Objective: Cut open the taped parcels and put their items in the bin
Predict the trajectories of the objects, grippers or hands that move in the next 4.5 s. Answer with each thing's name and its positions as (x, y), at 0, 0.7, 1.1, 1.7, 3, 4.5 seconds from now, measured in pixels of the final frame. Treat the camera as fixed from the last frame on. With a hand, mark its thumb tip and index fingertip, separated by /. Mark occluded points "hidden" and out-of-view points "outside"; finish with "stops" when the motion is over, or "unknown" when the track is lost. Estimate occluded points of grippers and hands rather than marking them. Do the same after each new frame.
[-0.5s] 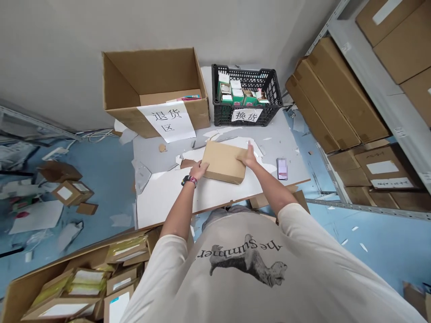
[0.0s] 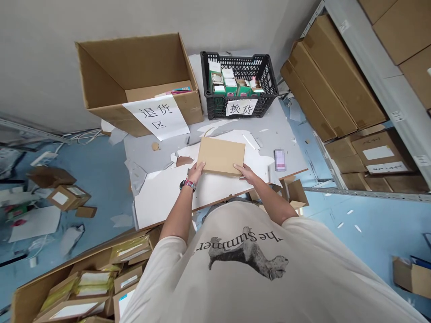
small taped cardboard parcel: (221, 156) (226, 166) (228, 165) (228, 165) (226, 170) (226, 170)
red and black utility knife: (187, 185) (187, 185) (187, 185) (187, 185) (187, 182) (230, 162)
left hand: (204, 160)/(204, 161) (217, 185)/(206, 175) (214, 185)/(209, 174) (213, 172)/(208, 159) (190, 189)/(185, 186) (214, 174)/(208, 154)
right hand: (233, 165)/(235, 163) (239, 179)/(241, 173) (245, 165)/(246, 163) (242, 168)/(245, 161) (237, 166)/(236, 154) (236, 164)/(232, 159)

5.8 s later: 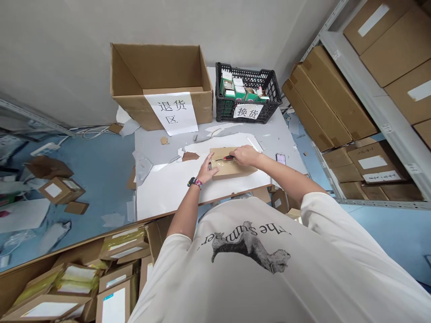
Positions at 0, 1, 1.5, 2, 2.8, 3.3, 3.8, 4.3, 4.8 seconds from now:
red and black utility knife: (229, 158) (229, 159) (247, 156) (267, 156) (267, 155) (265, 159) (264, 161) stops
left hand: (219, 169)/(214, 152) (219, 169)/(214, 152) (219, 169)/(213, 151) (218, 169)/(213, 152) (236, 169)/(239, 159) (251, 167)/(245, 159) (254, 172)/(246, 157) (253, 171)/(246, 160) (250, 173)/(247, 163)
right hand: (236, 157)/(233, 158) (234, 158)/(233, 158) (254, 157)/(251, 158) (275, 156)/(270, 156) (270, 159)/(267, 157) (267, 164)/(264, 162) (267, 166)/(263, 164) (270, 167)/(266, 165) (269, 169)/(266, 169)

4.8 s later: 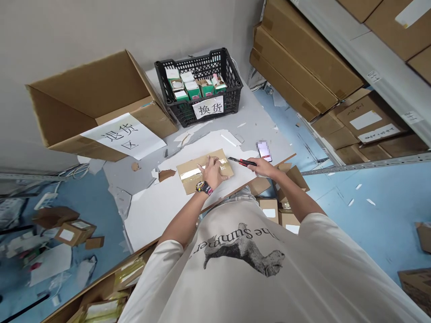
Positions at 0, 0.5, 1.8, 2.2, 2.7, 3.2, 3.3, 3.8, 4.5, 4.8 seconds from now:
red and black utility knife: (243, 161) (241, 161) (249, 163) (241, 156) (242, 164) (238, 164) (237, 163) (235, 156) (206, 159) (178, 167)
left hand: (229, 176)/(224, 167) (228, 178)/(223, 167) (228, 176)/(222, 163) (218, 166)/(217, 154) (219, 164)/(214, 150) (220, 162)/(214, 150) (220, 162)/(214, 151) (219, 162)/(215, 151) (209, 165)/(210, 164) (178, 167)/(182, 165)
right hand: (247, 167)/(245, 167) (244, 165)/(243, 165) (251, 166)/(251, 169) (245, 159)/(240, 156) (247, 167)/(242, 161) (242, 168)/(238, 159) (241, 168)/(237, 159) (239, 162)/(236, 153) (210, 168)/(207, 159) (200, 174)/(196, 166)

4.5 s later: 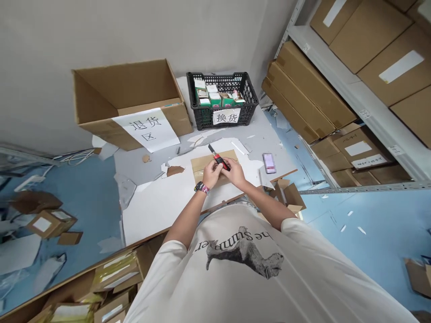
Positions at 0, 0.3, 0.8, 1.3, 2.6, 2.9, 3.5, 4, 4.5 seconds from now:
red and black utility knife: (219, 159) (192, 162) (183, 180) (183, 187) (164, 197) (166, 193) (190, 186) (187, 185) (170, 184)
left hand: (222, 164)/(222, 164) (194, 161)/(195, 162) (182, 183)/(183, 179) (182, 189)/(184, 183) (161, 195)/(166, 192) (160, 191)/(163, 186) (189, 193)/(189, 185) (186, 191)/(186, 182) (171, 189)/(169, 180)
right hand: (221, 168)/(219, 159) (211, 172)/(208, 164) (203, 179)/(208, 170) (201, 191)/(201, 172) (213, 172)/(209, 162) (212, 172)/(211, 158) stops

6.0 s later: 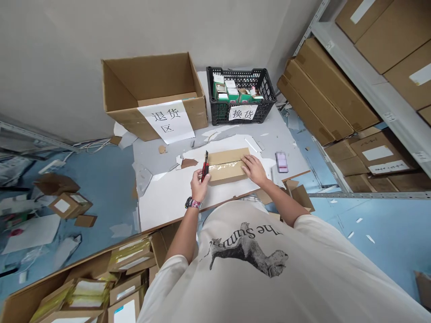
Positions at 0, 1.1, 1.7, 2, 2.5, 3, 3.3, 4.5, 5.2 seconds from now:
left hand: (208, 174)/(203, 170) (214, 174)/(217, 174) (225, 179)/(225, 178) (215, 173)/(216, 173) (218, 182)/(213, 154) (216, 172)/(229, 163) (220, 173)/(228, 169) (211, 164)/(213, 153) (208, 158)/(210, 154)
right hand: (243, 166)/(240, 158) (245, 180)/(242, 184) (242, 183)/(238, 181) (241, 179)/(240, 180) (244, 176)/(249, 160) (246, 174)/(251, 162) (248, 174)/(247, 162) (245, 163)/(242, 149) (241, 162)/(245, 147)

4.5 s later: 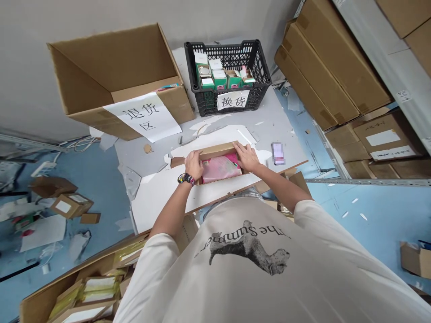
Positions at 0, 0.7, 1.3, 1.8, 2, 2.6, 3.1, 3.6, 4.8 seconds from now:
small taped cardboard parcel: (220, 163) (218, 163) (220, 162) (219, 161) (219, 163) (220, 166) (217, 163) (215, 165) (222, 174)
pink printed packet: (222, 168) (222, 168) (222, 168) (222, 168) (222, 168) (222, 168) (212, 170) (211, 170) (234, 153)
translucent white wrapping sheet: (220, 168) (220, 168) (220, 168) (220, 168) (220, 168) (219, 167) (216, 159) (209, 145) (200, 149)
left hand: (201, 163)/(203, 150) (197, 157)/(199, 152) (205, 164)/(202, 153) (214, 180)/(207, 164) (217, 178)/(216, 172) (221, 180)/(219, 181) (213, 171)/(202, 152) (203, 163)/(195, 149) (208, 185)/(210, 183)
right hand: (237, 160)/(234, 144) (232, 159)/(238, 142) (238, 177)/(240, 156) (240, 178)/(240, 160) (237, 178)/(237, 163) (225, 162)/(231, 155) (234, 148)/(228, 152) (228, 157)/(226, 157) (266, 142)/(263, 142)

